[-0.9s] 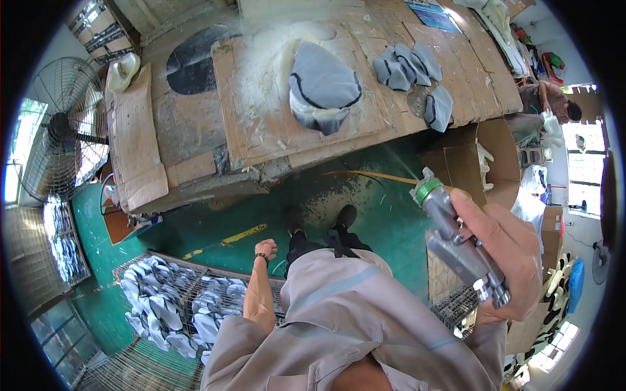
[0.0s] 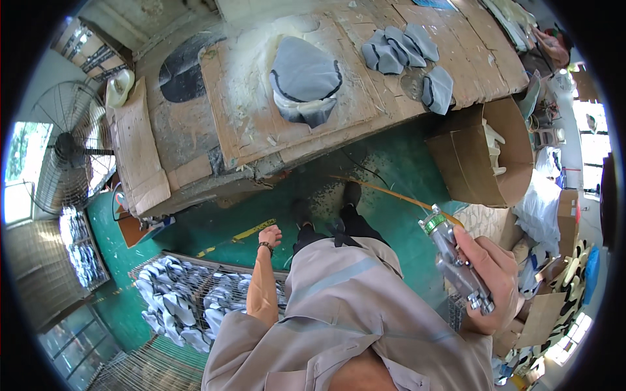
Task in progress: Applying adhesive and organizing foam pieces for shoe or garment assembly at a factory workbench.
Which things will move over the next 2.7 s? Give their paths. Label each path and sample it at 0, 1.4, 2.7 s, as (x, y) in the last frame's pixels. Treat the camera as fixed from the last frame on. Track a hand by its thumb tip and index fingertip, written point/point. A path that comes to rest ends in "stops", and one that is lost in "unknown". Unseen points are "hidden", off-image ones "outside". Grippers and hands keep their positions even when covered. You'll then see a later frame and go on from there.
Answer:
metal spray gun with green collar: (454, 259) (496, 188) (512, 195)
grey foam piece with black trim: (305, 70) (305, 70) (334, 53)
left hand: (276, 228)/(278, 226) (281, 228)/(283, 227) (319, 43)/(319, 35)
right hand: (454, 284)/(461, 227) (498, 205)/(498, 162) (517, 217)/(513, 175)

